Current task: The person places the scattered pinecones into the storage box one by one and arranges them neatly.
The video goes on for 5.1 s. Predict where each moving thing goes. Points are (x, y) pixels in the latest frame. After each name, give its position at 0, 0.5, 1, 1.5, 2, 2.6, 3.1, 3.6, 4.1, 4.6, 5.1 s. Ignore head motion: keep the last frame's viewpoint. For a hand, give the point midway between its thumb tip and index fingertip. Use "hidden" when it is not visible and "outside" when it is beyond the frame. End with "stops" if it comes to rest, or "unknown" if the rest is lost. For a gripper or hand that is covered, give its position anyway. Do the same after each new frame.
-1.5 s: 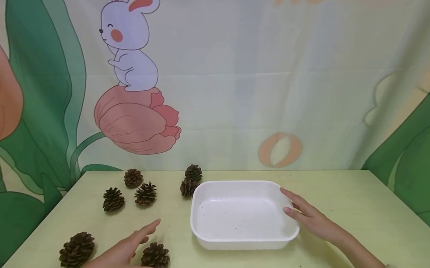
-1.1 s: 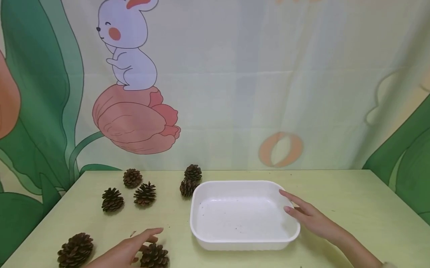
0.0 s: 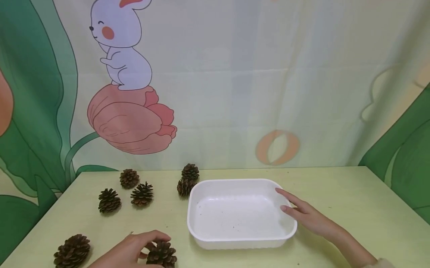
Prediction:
brown pinecone: (162, 255) (179, 247) (199, 233) (223, 220) (244, 218) (262, 222) (271, 223) stops
left hand: (172, 243) (190, 232) (208, 220) (228, 209) (247, 207) (263, 211) (272, 215) (274, 218) (275, 219) (272, 216) (259, 211)

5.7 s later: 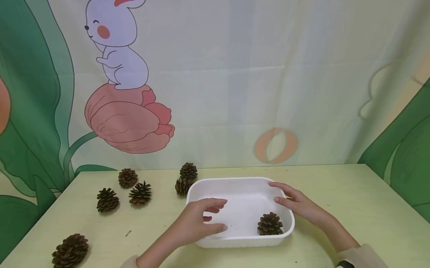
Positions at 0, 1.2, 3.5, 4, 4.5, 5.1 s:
brown pinecone: hidden hidden hidden hidden (101, 257) (136, 239)
left hand: (227, 208) (158, 226) unknown

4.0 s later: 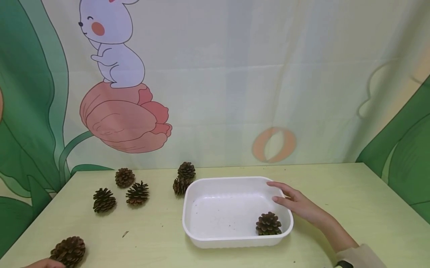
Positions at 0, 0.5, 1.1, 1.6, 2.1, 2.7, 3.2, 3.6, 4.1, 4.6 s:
brown pinecone: hidden (98, 259) (133, 241) (164, 226) (195, 214) (222, 212) (235, 216) (242, 221) (244, 224) (250, 224)

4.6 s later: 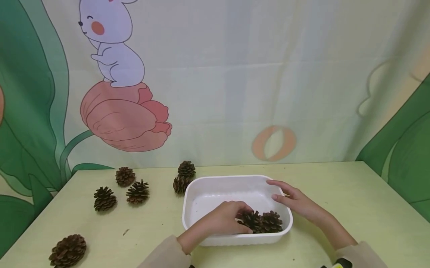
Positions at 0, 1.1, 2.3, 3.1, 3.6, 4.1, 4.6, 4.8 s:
left hand: (250, 214) (228, 208) (157, 208) (106, 219) (95, 224) (94, 231) stops

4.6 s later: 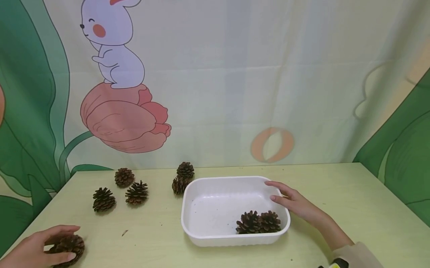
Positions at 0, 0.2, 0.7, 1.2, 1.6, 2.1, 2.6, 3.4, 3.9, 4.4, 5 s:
large brown pinecone: (67, 250) (70, 248) (89, 242) (113, 234) (135, 227) (162, 217) (186, 211) (214, 216) (219, 221) (224, 223) (227, 224)
left hand: (92, 233) (94, 232) (110, 225) (129, 219) (149, 212) (173, 204) (195, 199) (223, 206) (227, 210) (232, 214) (233, 214)

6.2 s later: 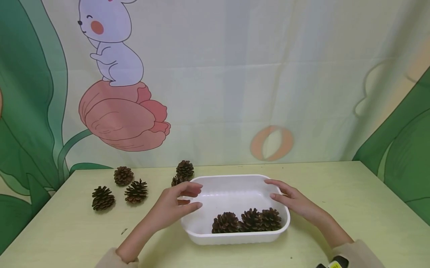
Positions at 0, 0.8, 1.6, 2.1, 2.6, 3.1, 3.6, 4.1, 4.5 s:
brown pinecone: (178, 182) (178, 182) (179, 183) (180, 184) (175, 185) (165, 184) (162, 190) (167, 197) (180, 202)
left hand: (203, 191) (186, 175) (188, 177) (188, 182) (182, 181) (175, 181) (172, 184) (177, 191) (189, 194)

